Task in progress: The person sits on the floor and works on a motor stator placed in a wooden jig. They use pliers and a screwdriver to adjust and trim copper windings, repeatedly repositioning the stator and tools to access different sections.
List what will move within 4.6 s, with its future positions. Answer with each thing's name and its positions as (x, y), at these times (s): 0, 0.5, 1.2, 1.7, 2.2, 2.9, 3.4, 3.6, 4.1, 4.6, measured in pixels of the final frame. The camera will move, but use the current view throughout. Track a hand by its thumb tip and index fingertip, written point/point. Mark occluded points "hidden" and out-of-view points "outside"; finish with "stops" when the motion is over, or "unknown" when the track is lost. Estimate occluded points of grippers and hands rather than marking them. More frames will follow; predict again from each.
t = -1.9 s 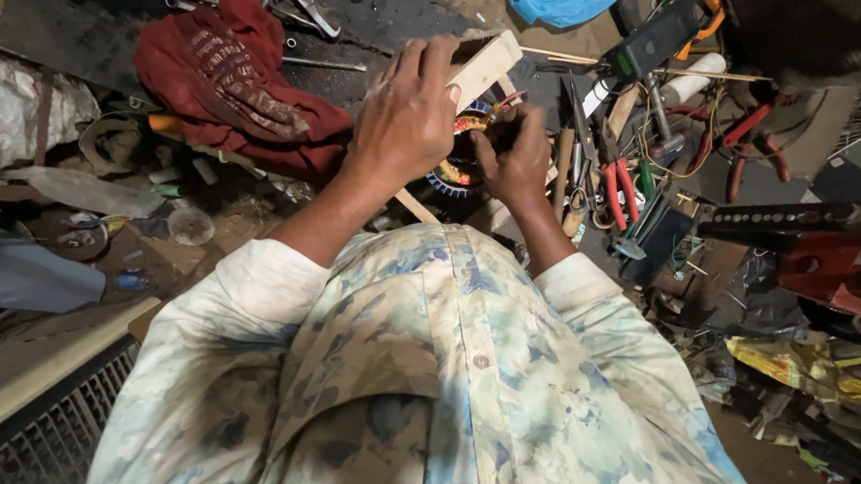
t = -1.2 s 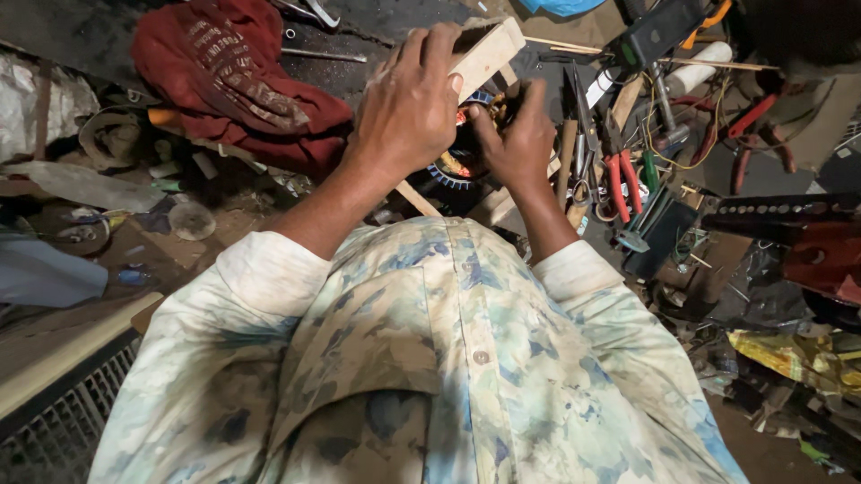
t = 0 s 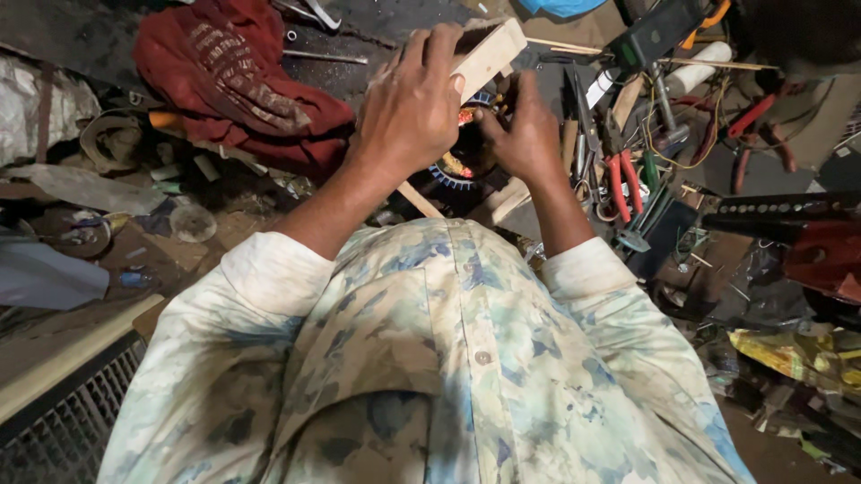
right hand: (476, 110)/(510, 86) (470, 146)/(477, 120) (479, 123)/(485, 112) (483, 123)/(491, 117) (481, 135)/(493, 130) (479, 140)/(485, 125) (476, 141)/(483, 124) (477, 139)/(476, 117) (474, 140)/(476, 128) (475, 163)/(478, 122)

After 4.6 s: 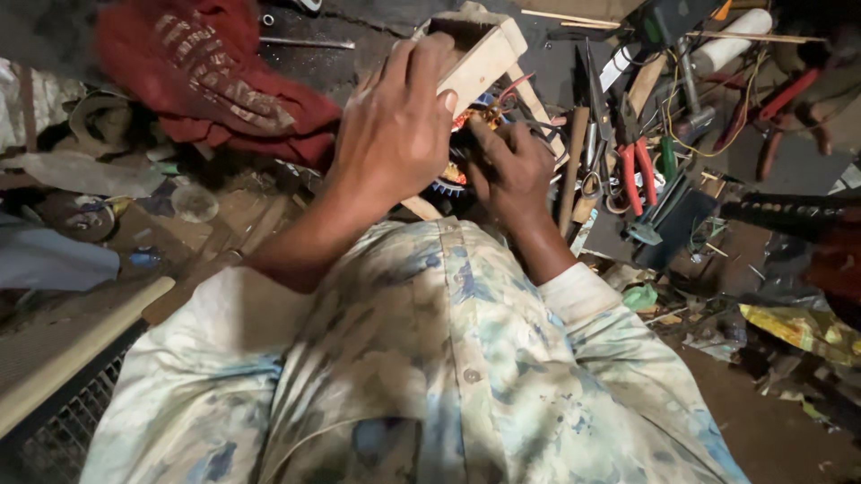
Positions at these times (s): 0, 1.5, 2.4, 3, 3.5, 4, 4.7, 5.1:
blue motor stator with copper windings: (464, 148) (507, 82) (508, 81) (507, 92) (488, 112) (484, 126) (480, 123) (486, 111)
wooden jig frame: (457, 105) (456, 52) (458, 49) (456, 55) (454, 42) (452, 48) (454, 43) (470, 69)
left hand: (448, 99)/(443, 45) (435, 152)/(425, 92) (437, 146)/(424, 90) (433, 152)/(426, 92) (439, 136)/(430, 69) (445, 136)/(435, 79) (443, 127)/(435, 75) (438, 111)/(434, 61)
right hand: (474, 160)/(476, 119) (481, 170)/(495, 171) (490, 167)/(503, 163) (502, 172)/(511, 164) (494, 146)/(506, 136) (516, 137)/(512, 142) (500, 160)/(513, 152) (489, 145)/(499, 134)

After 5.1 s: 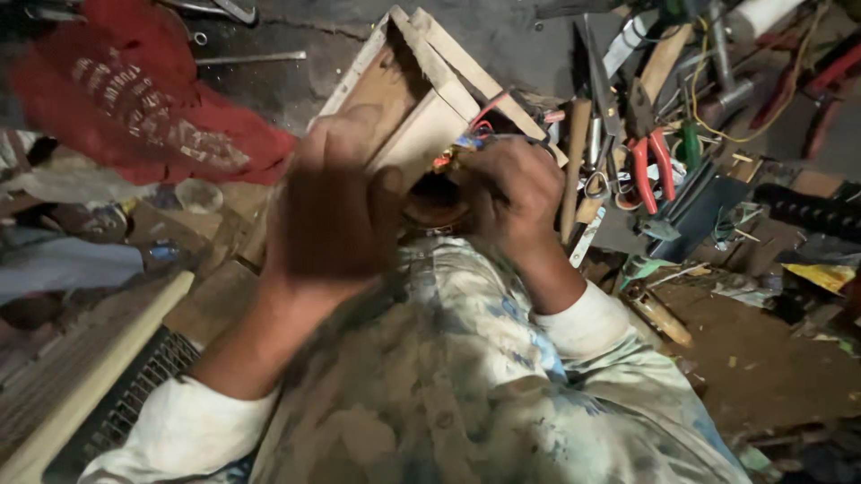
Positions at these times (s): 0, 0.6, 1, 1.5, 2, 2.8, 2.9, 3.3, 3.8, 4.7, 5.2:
blue motor stator with copper windings: (441, 186) (438, 204) (436, 209) (436, 209) (434, 201) (437, 206) (441, 212) (441, 216) (435, 184) (435, 165) (439, 173)
wooden jig frame: (417, 134) (416, 142) (414, 145) (414, 139) (410, 144) (409, 141) (414, 140) (398, 157) stops
left hand: (390, 172)/(377, 115) (396, 153)/(373, 100) (398, 150)/(379, 98) (396, 147)/(376, 99) (396, 148)/(379, 100) (397, 148)/(376, 98) (400, 152)/(378, 100) (397, 208)/(398, 186) (422, 207)/(413, 169) (478, 193)/(454, 179) (461, 187)/(470, 169)
right hand: (467, 174)/(476, 165) (472, 212)/(480, 190) (471, 212)/(478, 176) (450, 224)/(462, 181) (450, 223)/(465, 182) (443, 226)/(448, 180) (446, 231)/(454, 183) (464, 232)/(479, 197) (472, 236)/(481, 207) (511, 233)/(520, 210) (507, 240)/(518, 216)

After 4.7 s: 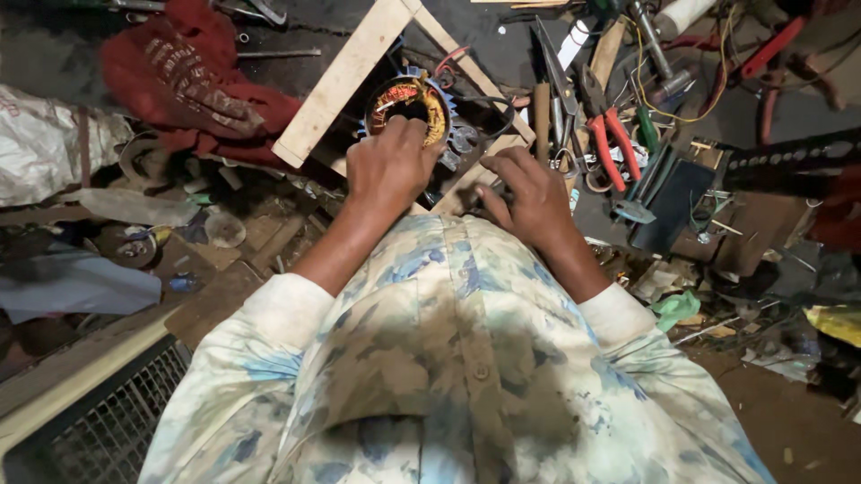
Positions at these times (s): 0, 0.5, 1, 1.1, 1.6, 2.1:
left hand: (445, 139)/(424, 127) (428, 127)/(435, 110) (431, 149)/(439, 118) (430, 145)/(436, 116) (427, 150)/(433, 118) (430, 153)/(448, 106)
right hand: (479, 188)/(486, 163) (475, 193)/(484, 169) (468, 189)/(474, 164) (466, 179)/(471, 153) (440, 110)/(459, 92) (437, 102)/(461, 88)

